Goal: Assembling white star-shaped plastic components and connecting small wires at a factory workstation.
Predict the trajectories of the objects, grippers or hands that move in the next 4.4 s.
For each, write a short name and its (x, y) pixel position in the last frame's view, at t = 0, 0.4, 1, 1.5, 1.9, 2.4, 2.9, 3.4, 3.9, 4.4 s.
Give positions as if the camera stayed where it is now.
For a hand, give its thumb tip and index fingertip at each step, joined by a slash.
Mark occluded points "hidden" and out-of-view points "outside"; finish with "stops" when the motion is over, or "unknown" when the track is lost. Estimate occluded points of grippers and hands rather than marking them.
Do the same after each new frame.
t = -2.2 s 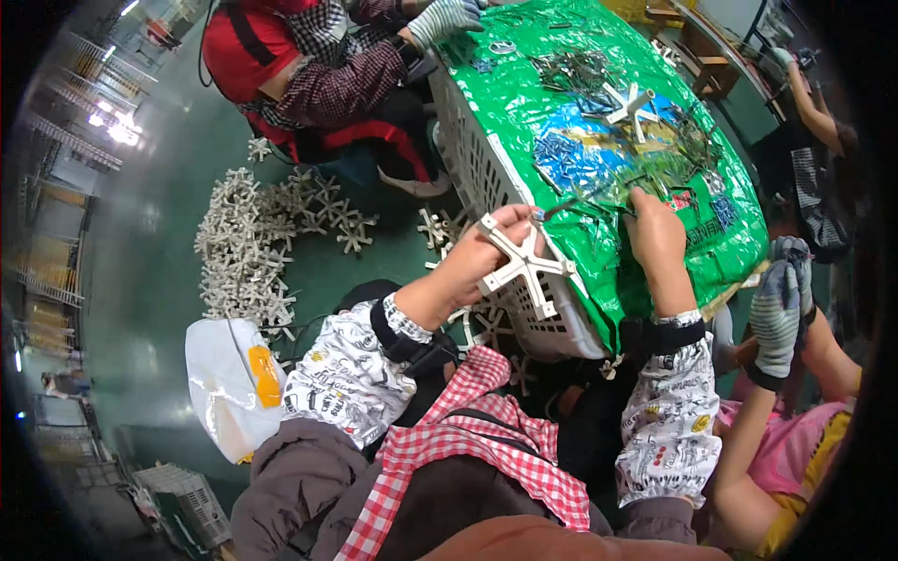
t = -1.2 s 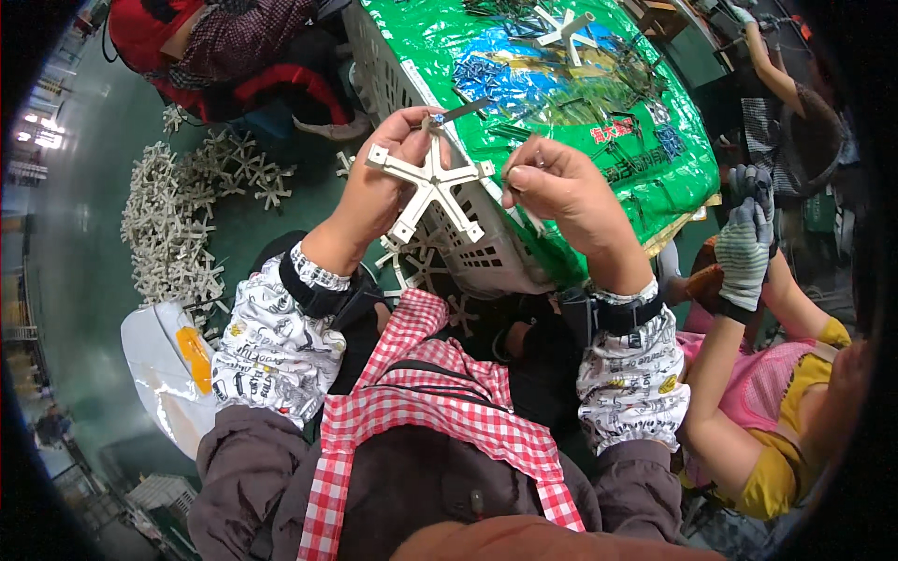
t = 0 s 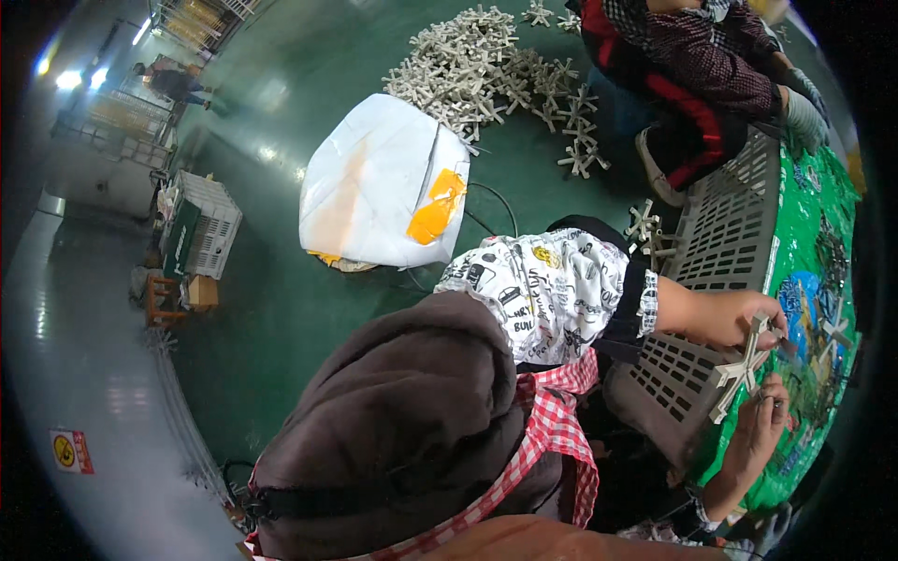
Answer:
white five-armed plastic star with metal strip: (742, 370) (739, 374) (734, 362) (736, 364) (734, 368) (727, 373) (704, 396) (700, 377) (637, 426) (649, 431)
bunch of thin metal strips: (777, 405) (772, 408) (765, 399) (769, 401) (769, 403) (759, 405) (749, 409) (737, 415) (680, 418) (703, 424)
left hand: (771, 346)/(776, 344) (768, 351)/(779, 347) (770, 334)/(776, 337) (770, 340)/(777, 343) (768, 339)/(775, 342) (760, 347)/(768, 345) (732, 396)/(732, 392) (740, 382)/(740, 373) (698, 403)/(693, 406) (661, 437)/(656, 433)
right hand: (767, 398)/(768, 393) (763, 398)/(760, 398) (763, 397)/(759, 380) (761, 399)/(759, 387) (760, 401)/(760, 384) (756, 399)/(752, 392) (739, 411)/(749, 401) (721, 420)/(736, 405) (653, 432)/(667, 419) (683, 424)/(686, 420)

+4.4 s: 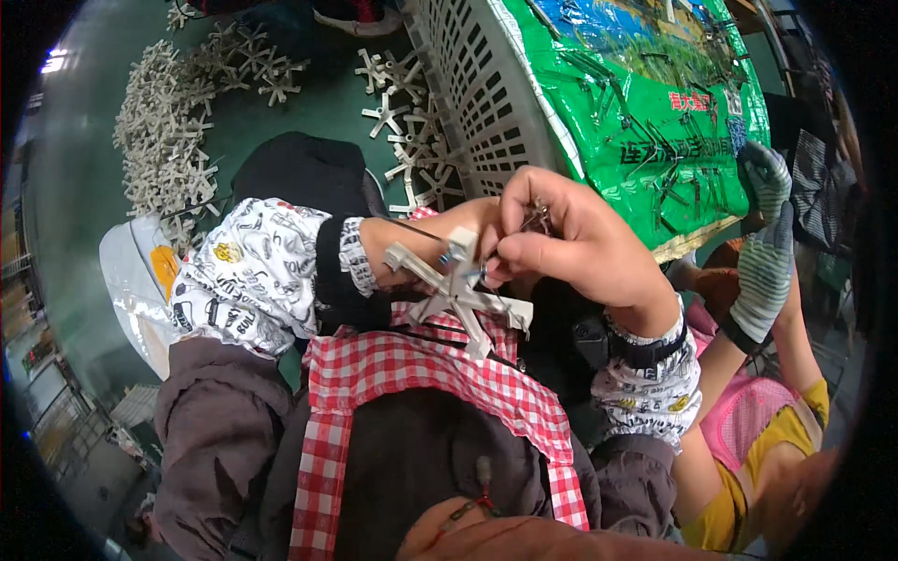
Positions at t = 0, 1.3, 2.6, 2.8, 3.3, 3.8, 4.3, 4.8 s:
white five-armed plastic star with metal strip: (459, 293) (459, 258) (448, 106) (468, 113) (467, 136) (473, 198) (497, 215) (496, 192)
bunch of thin metal strips: (536, 219) (592, 154) (559, 146) (572, 146) (576, 137) (584, 156) (573, 163) (567, 154)
left hand: (518, 260)/(511, 259) (543, 127)/(540, 154) outside outside (491, 48)/(501, 64) (537, 181)/(554, 172) (551, 196)/(549, 198) (553, 154)/(569, 157)
right hand: (501, 246)/(507, 234) (567, 156)/(566, 142) (519, 152)/(527, 136) (527, 150)/(533, 136) (539, 144)/(545, 133) (555, 187)/(555, 141) (563, 179)/(571, 155) (571, 151)/(570, 146)

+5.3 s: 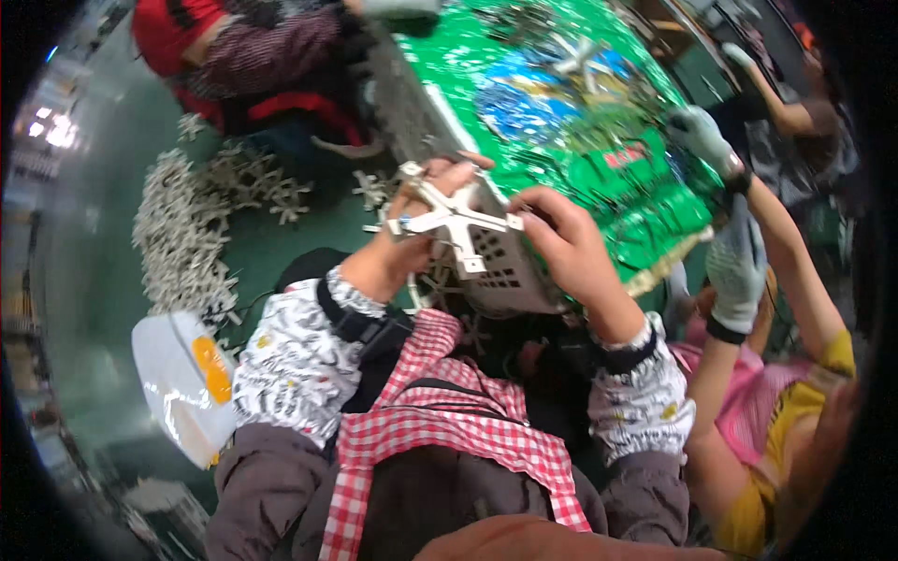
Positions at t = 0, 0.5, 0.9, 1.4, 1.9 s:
white five-armed plastic star with metal strip: (453, 215) (536, 153) (559, 157) (570, 175) (570, 175)
left hand: (471, 166)/(492, 168) (540, 115)/(549, 116) (546, 131)/(548, 109) (491, 159)/(501, 127) (506, 298)/(495, 292)
right hand: (530, 220)/(519, 210) (595, 182)/(594, 156) (610, 172)/(619, 146) (652, 215)/(661, 188) (651, 357)/(650, 336)

